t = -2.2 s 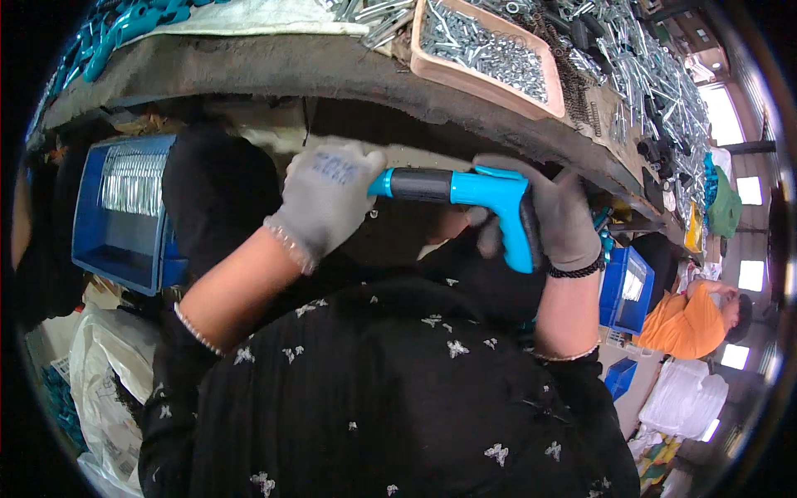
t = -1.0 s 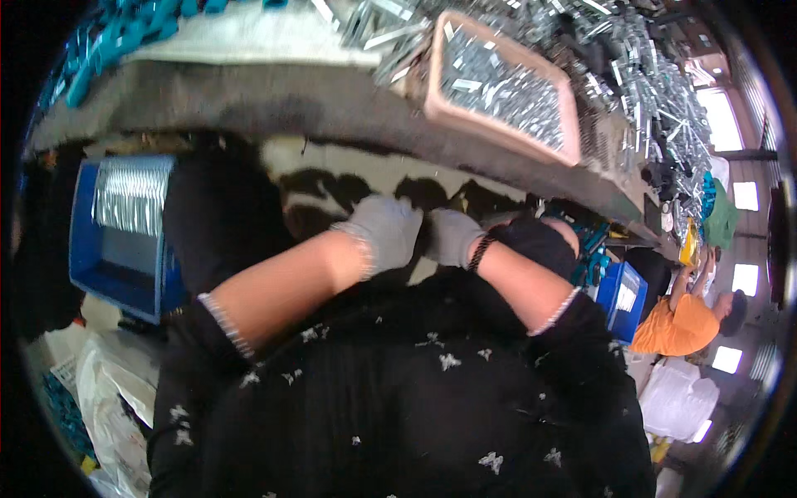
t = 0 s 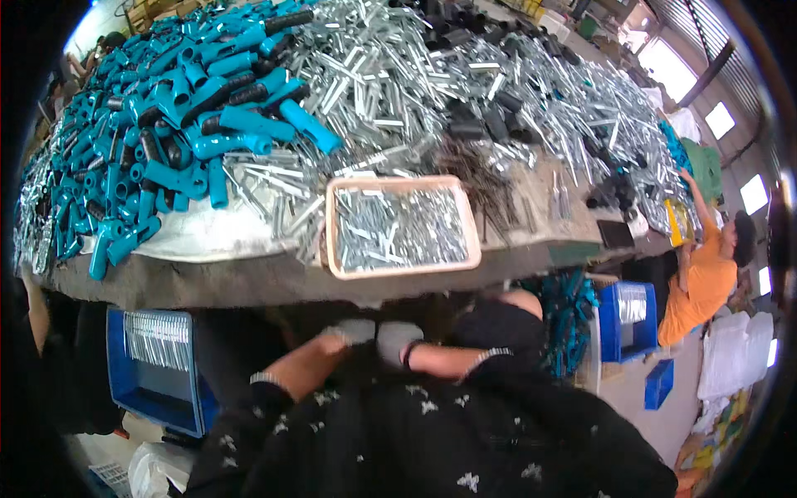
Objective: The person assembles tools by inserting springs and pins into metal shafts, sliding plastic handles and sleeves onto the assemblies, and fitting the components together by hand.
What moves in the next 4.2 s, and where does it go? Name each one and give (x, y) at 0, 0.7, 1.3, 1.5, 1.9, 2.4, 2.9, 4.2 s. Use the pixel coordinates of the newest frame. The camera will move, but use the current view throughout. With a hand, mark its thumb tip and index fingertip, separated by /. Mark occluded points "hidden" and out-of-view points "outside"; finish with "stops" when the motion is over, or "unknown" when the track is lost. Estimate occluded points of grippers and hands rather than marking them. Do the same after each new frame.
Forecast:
silver metal barrel tube: hidden hidden hidden hidden hidden hidden (325, 274) (326, 330)
steel firing pin rod: hidden hidden hidden hidden hidden (592, 190) hidden (327, 364)
left hand: (384, 333)/(389, 330) (461, 417)/(504, 393) (355, 365)/(356, 330) (331, 378)/(329, 352) (322, 357)/(324, 329) (299, 200)/(304, 178) (341, 289)/(351, 270) (327, 318)/(342, 329)
right hand: (377, 351)/(390, 344) (604, 474)/(617, 442) (560, 387)/(569, 377) (581, 332)/(580, 333) (564, 187)/(564, 187) (586, 191)/(583, 196) (413, 93)/(418, 81) (402, 215)/(396, 189)

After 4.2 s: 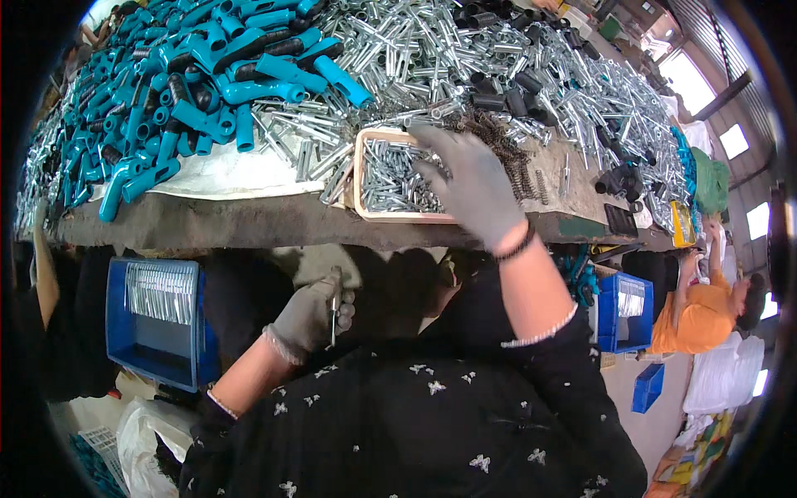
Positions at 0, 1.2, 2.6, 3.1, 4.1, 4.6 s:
silver metal barrel tube: (335, 284) (159, 266) (234, 280) (357, 320) (366, 308) (378, 308)
steel firing pin rod: (334, 319) hidden (259, 298) (383, 309) (439, 278) (421, 285)
left hand: (337, 271)/(352, 283) (177, 278)/(176, 260) (246, 318)/(246, 315) (369, 321)/(370, 326) (355, 329)/(358, 310) (361, 325)/(360, 311)
right hand: (420, 168)/(416, 143) (374, 288)/(365, 248) (337, 303)/(321, 269) (385, 320)/(382, 307) (430, 280)/(437, 274) (405, 294)/(407, 291)

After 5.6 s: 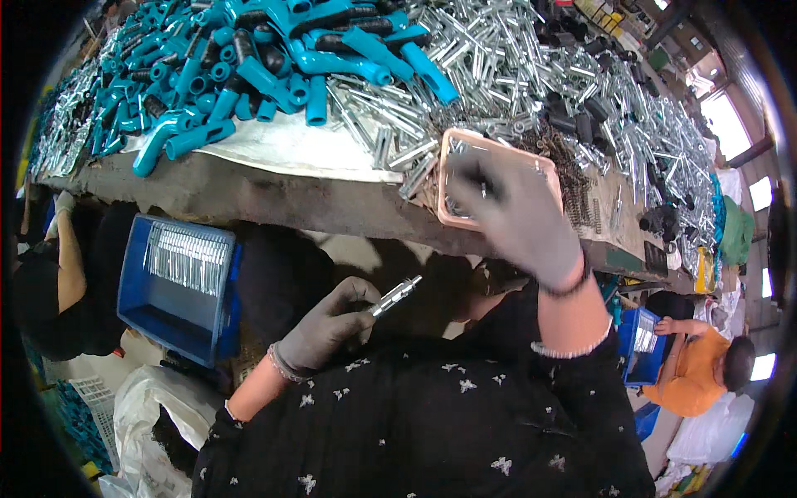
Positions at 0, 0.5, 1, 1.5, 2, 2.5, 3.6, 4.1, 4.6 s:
silver metal barrel tube: (391, 298) (357, 298) (400, 321) (399, 329) (388, 333) (376, 337) hidden (409, 336) (431, 324)
steel firing pin rod: (416, 280) (392, 266) hidden hidden hidden hidden hidden hidden hidden
teal slotted plastic housing tube: (430, 72) (429, 63) (469, 303) (447, 320) (434, 304) (420, 287) (424, 305) (453, 280) (461, 254)
left hand: (372, 323)/(378, 305) (345, 303)/(351, 294) (393, 316)/(391, 312) (406, 302)/(409, 297) (437, 317)/(441, 301) (412, 298)/(419, 286) (416, 324)/(424, 301) (439, 291)/(448, 270) (452, 261)/(453, 241)
right hand: (452, 188)/(452, 165) (461, 94)/(451, 61) (484, 298)/(485, 285) (461, 314)/(461, 305) (447, 300)/(452, 281) (493, 205)/(495, 199) (431, 318)/(433, 287) (515, 209)/(514, 202) (496, 264)/(504, 253)

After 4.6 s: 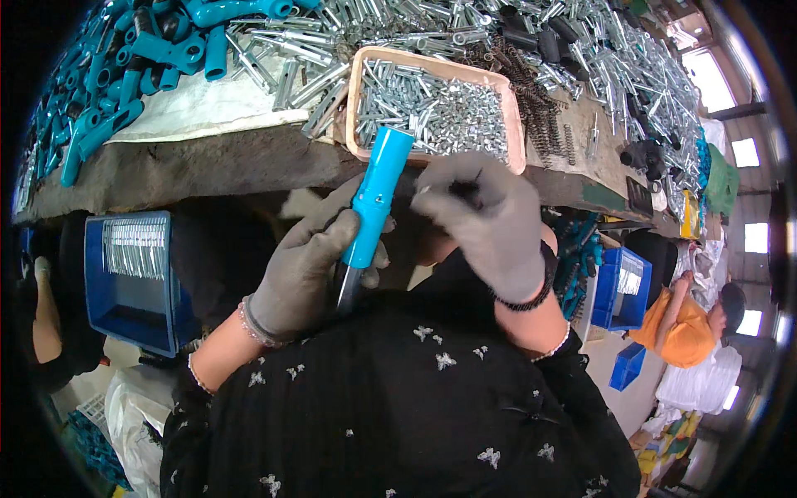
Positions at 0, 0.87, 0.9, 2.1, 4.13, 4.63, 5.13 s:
silver metal barrel tube: (347, 289) hidden hidden (309, 302) (266, 281) hidden hidden
teal slotted plastic housing tube: (377, 197) (367, 243) (357, 239) (333, 218) (213, 199) (359, 225) (410, 288)
black grip sleeve: hidden hidden hidden hidden (528, 19) (447, 213) (466, 263)
left hand: (352, 210)/(371, 182) (350, 262)/(371, 238) (343, 253)/(367, 235) (314, 207)/(354, 210) (188, 200)/(229, 178) (342, 245)/(350, 230) (432, 268)/(435, 266)
right hand: (422, 205)/(430, 189) (400, 229)/(414, 181) (417, 204)/(436, 166) (474, 132)/(478, 128) (502, 29)/(505, 23) (461, 199)/(450, 153) (441, 264)/(455, 227)

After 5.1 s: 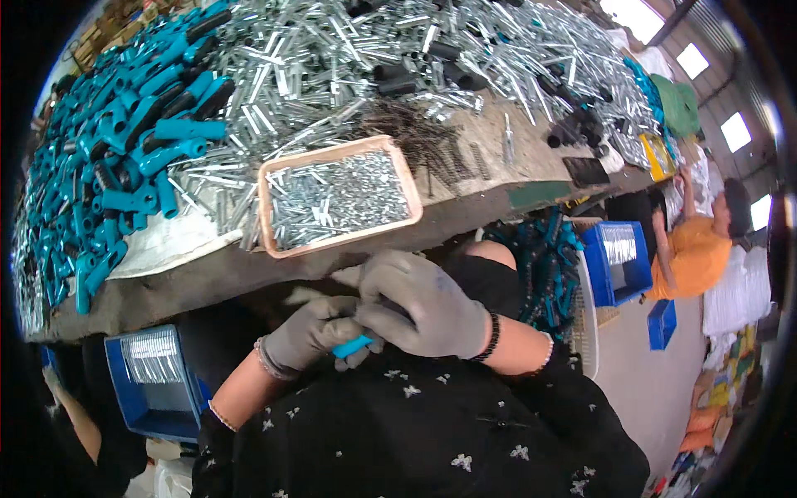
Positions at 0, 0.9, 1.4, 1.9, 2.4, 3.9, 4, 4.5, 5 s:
teal slotted plastic housing tube: (354, 345) (334, 305) (228, 327) (200, 326) (218, 329) (332, 368) (305, 360) (296, 356) (338, 358)
black grip sleeve: (384, 314) (336, 305) (228, 327) (201, 327) (218, 329) (342, 364) (312, 356) (303, 353) (346, 356)
teal and black pistol handle: (172, 156) (172, 156) (172, 156) (160, 146) (163, 183) (417, 312) (382, 320) (365, 311) (413, 319)
dark coil spring: hidden (362, 287) (230, 286) (194, 288) (218, 289) hidden hidden hidden hidden
left hand: (357, 326)/(378, 321) (337, 329)/(330, 279) (241, 346)/(232, 310) (201, 345)/(201, 306) (226, 349)/(221, 313) (335, 378)/(326, 322) (322, 377)/(316, 325) (319, 377)/(322, 329) (337, 382)/(346, 337)
right hand: (363, 321)/(364, 289) (396, 276)/(384, 260) (207, 185)/(215, 165) (173, 152)/(177, 148) (152, 207)/(161, 152) (426, 294)/(377, 215) (418, 279)/(379, 231) (402, 254)/(361, 243) (402, 247)/(364, 234)

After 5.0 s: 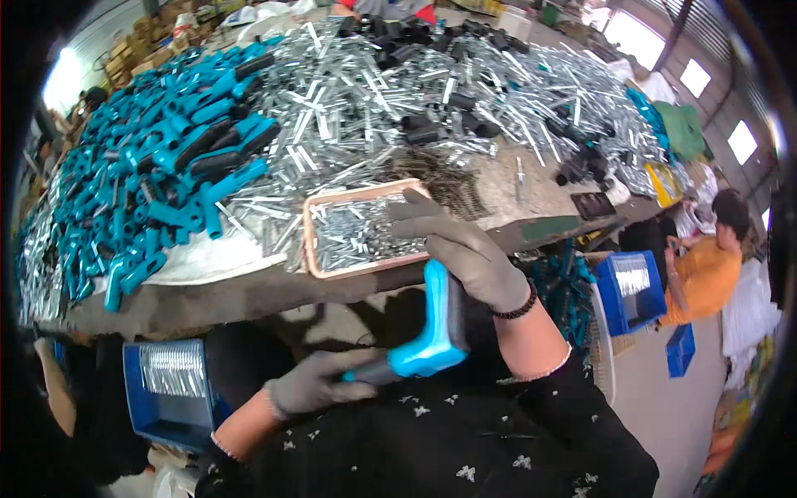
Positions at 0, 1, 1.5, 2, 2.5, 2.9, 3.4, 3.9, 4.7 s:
silver metal barrel tube: hidden (289, 348) (316, 344) (325, 366) (325, 362) (324, 360) (331, 359) (335, 360) (365, 345)
teal slotted plastic housing tube: (367, 372) (250, 362) (260, 362) (266, 383) (270, 378) (270, 375) (276, 375) (280, 375) (384, 332)
black grip sleeve: (375, 371) (226, 372) (235, 368) (239, 389) (243, 383) (245, 379) (251, 380) (256, 379) (391, 326)
teal and black pistol handle: (440, 334) (197, 380) (202, 374) (202, 393) (208, 389) (211, 384) (215, 385) (219, 384) (420, 317)
silver metal nozzle: hidden (496, 143) (354, 334) (358, 357) (359, 352) (364, 349) (360, 350) (372, 349) (358, 352)
left hand: (366, 394)/(376, 355) (246, 356)/(265, 337) (274, 362)/(292, 334) (293, 381)/(302, 357) (292, 378)/(303, 353) (293, 370)/(309, 352) (301, 371)/(307, 351) (301, 365)/(313, 350) (331, 335)/(320, 306)
right hand: (433, 265)/(402, 256) (490, 159)/(489, 149) (353, 348)/(350, 329) (356, 358)/(350, 348) (359, 358)/(350, 344) (360, 356)/(350, 337) (365, 365)/(354, 329) (366, 350)/(368, 347) (413, 322)/(417, 316)

